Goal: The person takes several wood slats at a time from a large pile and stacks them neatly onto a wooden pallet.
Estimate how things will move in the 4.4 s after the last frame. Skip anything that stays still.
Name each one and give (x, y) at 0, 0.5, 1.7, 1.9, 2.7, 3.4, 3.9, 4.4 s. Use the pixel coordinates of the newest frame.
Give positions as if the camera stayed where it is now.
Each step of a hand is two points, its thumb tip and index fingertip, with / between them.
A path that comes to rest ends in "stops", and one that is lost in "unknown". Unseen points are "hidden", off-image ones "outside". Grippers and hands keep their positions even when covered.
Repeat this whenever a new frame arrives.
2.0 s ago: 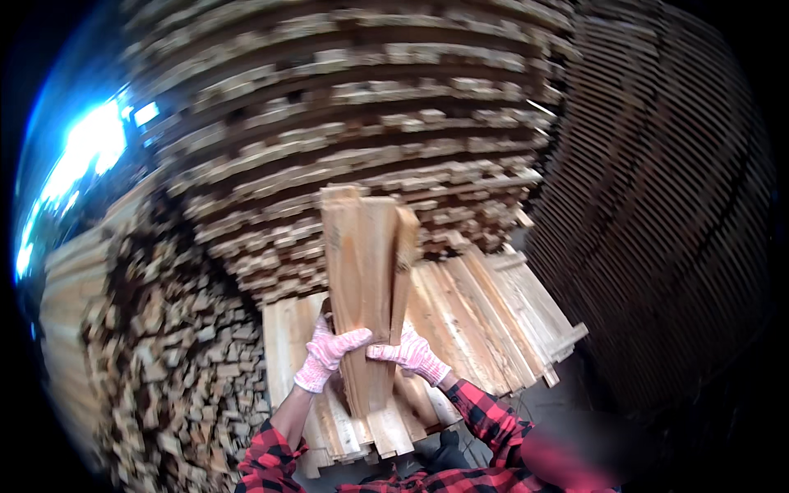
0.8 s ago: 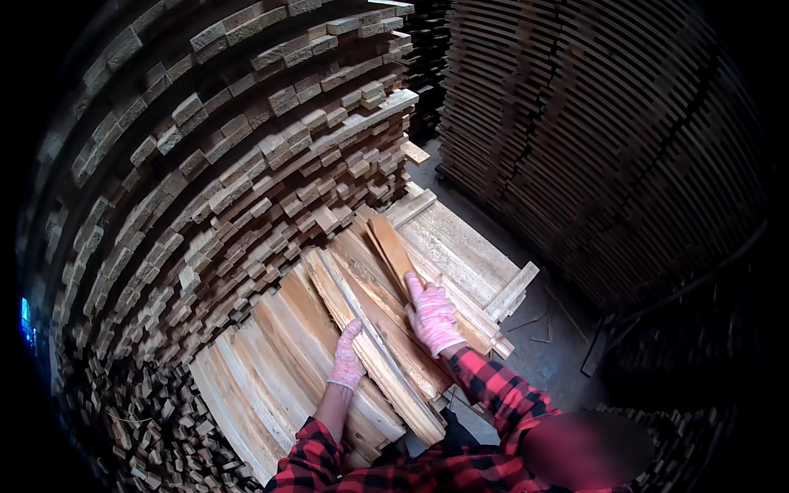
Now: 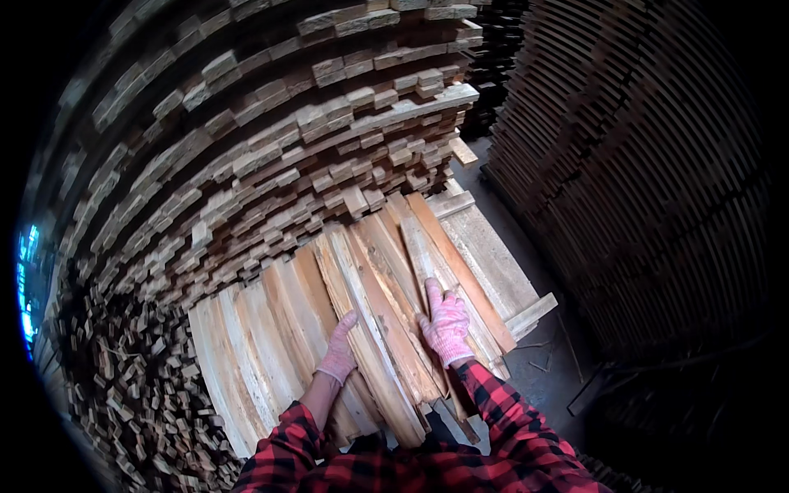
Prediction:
bundle of wood slats: (371, 333) (395, 340) (443, 316) (444, 310) (448, 274) hidden hidden hidden
left hand: (351, 315)/(372, 315) (367, 313)/(392, 311) (437, 288)/(450, 293) (437, 279)/(448, 284) (460, 340)/(446, 287) (245, 417)/(243, 401) outside outside/(132, 482)
right hand: (420, 318)/(435, 282) (467, 277)/(475, 242) (482, 247)/(486, 232) (466, 257)/(475, 238) (481, 229)/(485, 230) (253, 371)/(241, 343) unknown

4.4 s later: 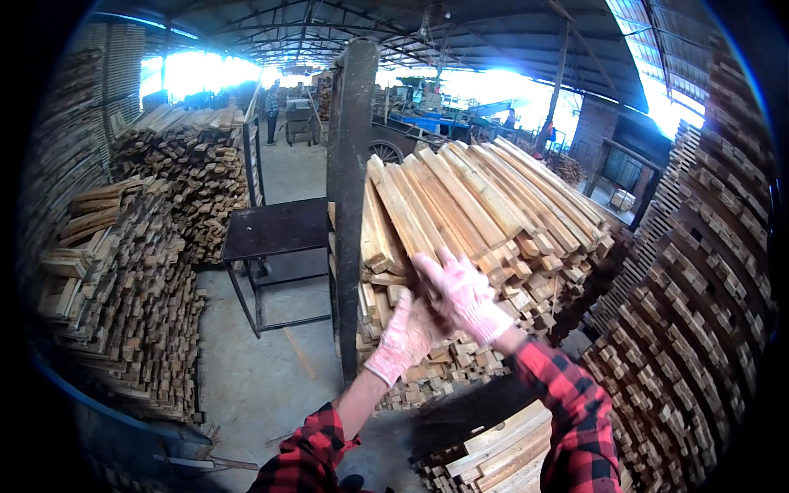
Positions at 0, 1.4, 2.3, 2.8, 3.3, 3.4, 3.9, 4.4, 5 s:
bunch of brown wood slats: (409, 228) (550, 396) (338, 405) (307, 345) (329, 347) (351, 340) (405, 407) (455, 409) (538, 407)
bunch of pale wood slats: hidden hidden (376, 222) (372, 222) (384, 292) (397, 307) (446, 368) (487, 403) (561, 361)
left hand: (400, 291)/(437, 290) (526, 446)/(531, 438) (336, 414)/(359, 405) (325, 374)/(335, 365) (341, 367)/(355, 363) (359, 364)/(374, 362) (422, 430)/(419, 417) (443, 457)/(423, 435) (492, 470)/(471, 443)
right hand: (433, 286)/(419, 261) (533, 464)/(560, 447) (386, 311)/(405, 276) (368, 263)/(376, 227) (433, 352)/(437, 330) (424, 385)/(436, 365) (459, 435)/(450, 410) (448, 464)/(436, 442) (485, 465)/(476, 466)

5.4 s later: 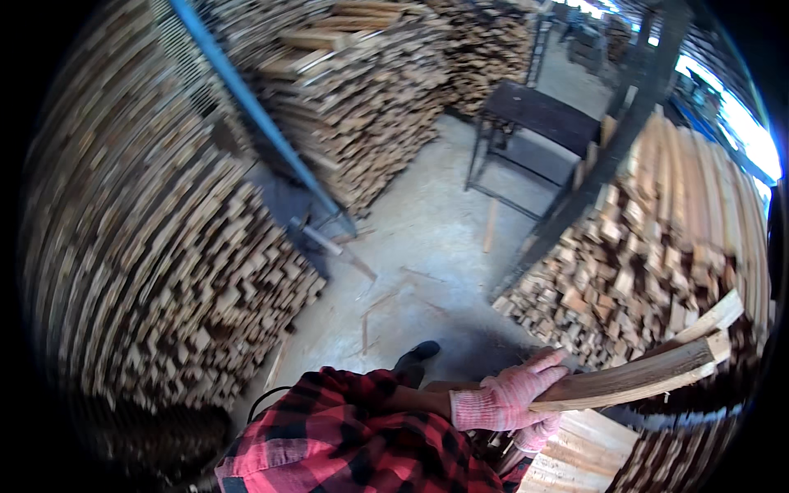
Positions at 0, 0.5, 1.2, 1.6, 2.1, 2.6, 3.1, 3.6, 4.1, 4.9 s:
bunch of brown wood slats: (616, 382) (560, 259) (473, 249) (599, 252) (618, 436) outside (538, 481) (540, 486) (540, 486) (545, 463)
bunch of pale wood slats: (660, 348) (546, 216) (513, 212) (669, 276) (617, 488) outside outside (466, 473) (480, 457) outside
left hand: (547, 413)/(561, 367) (515, 309)/(498, 260) (419, 217)/(403, 185) (618, 286)/(614, 260) (580, 474)/(599, 459) outside outside (583, 421)/(593, 396) (577, 420)/(585, 400) (543, 456)/(552, 464)
right hand: (537, 393)/(537, 390) (511, 330)/(514, 316) (477, 287)/(477, 267) (585, 333)/(611, 313) (564, 472)/(591, 478) outside (408, 488)/(408, 482) (459, 462)/(457, 460) (474, 444)/(471, 443) outside

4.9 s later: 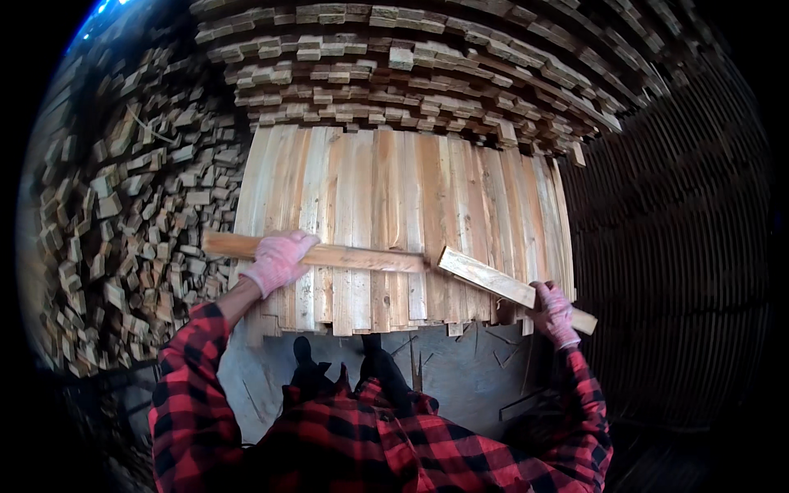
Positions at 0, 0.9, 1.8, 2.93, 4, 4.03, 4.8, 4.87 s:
bunch of brown wood slats: (314, 254) (316, 275) (330, 283) stops
bunch of pale wood slats: (515, 291) (475, 277) hidden hidden hidden hidden hidden hidden
left hand: (306, 268)/(313, 244) (322, 275)/(321, 271) (189, 318)/(174, 296) (106, 290)/(121, 280) (95, 386)/(83, 362) (96, 391)/(83, 369) (101, 414)/(93, 391) (103, 412)/(94, 389)
right hand: (526, 313)/(531, 287) (521, 285)/(508, 256) (67, 283)/(50, 304) (186, 350)/(148, 298) (102, 365)/(73, 329) (81, 350)/(56, 316) (45, 307)/(40, 285) (45, 316)/(39, 292)

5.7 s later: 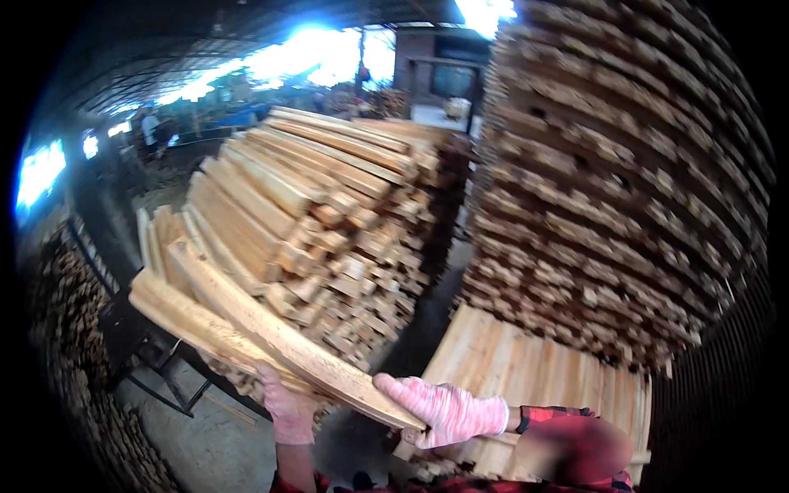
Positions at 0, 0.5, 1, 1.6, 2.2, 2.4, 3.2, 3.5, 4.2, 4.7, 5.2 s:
bunch of tan wood slats: (234, 345) (512, 295) (576, 317) (533, 341) (518, 332) (520, 339) (544, 343) stops
pale wood slat: (290, 339) (511, 300) (557, 327) (618, 375) (599, 369) (591, 376) hidden hidden hidden hidden hidden
bundle of wood slats: hidden hidden hidden hidden hidden (177, 279) (177, 279) (177, 277) (187, 258) (246, 356) (306, 411)
left hand: (259, 366)/(280, 348) (496, 368)/(486, 351) (538, 360)/(525, 335) (498, 359)/(502, 340) (503, 346)/(505, 344) (513, 352)/(514, 340) (189, 352)/(168, 345) (199, 325)/(182, 329) (183, 250)/(210, 246) (270, 419)/(289, 395) (306, 416)/(307, 402)
right hand: (411, 435)/(382, 378) (490, 379)/(503, 338) (525, 367)/(538, 336) (612, 385)/(611, 373) (613, 380)/(609, 369) (613, 385)/(611, 371) (246, 378)/(225, 348) (206, 352)/(190, 309) (235, 286)/(203, 254) (299, 370)/(291, 341) (348, 444)/(343, 394)

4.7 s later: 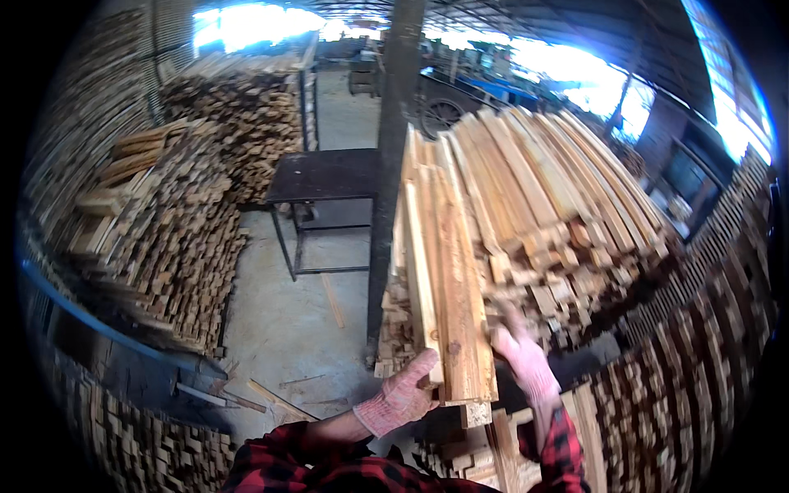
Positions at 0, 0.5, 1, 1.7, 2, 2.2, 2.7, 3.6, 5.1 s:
bundle of wood slats: (449, 290) (455, 376) (658, 386) outside outside hidden hidden hidden outside
left hand: (429, 352)/(450, 345) (452, 372)/(453, 360) (598, 435)/(609, 400) (615, 492)/(613, 470) outside outside outside (368, 175)/(377, 185) (402, 251)/(406, 258)
right hand: (488, 336)/(492, 308) (460, 418)/(485, 378) (595, 443)/(630, 401) outside outside unknown

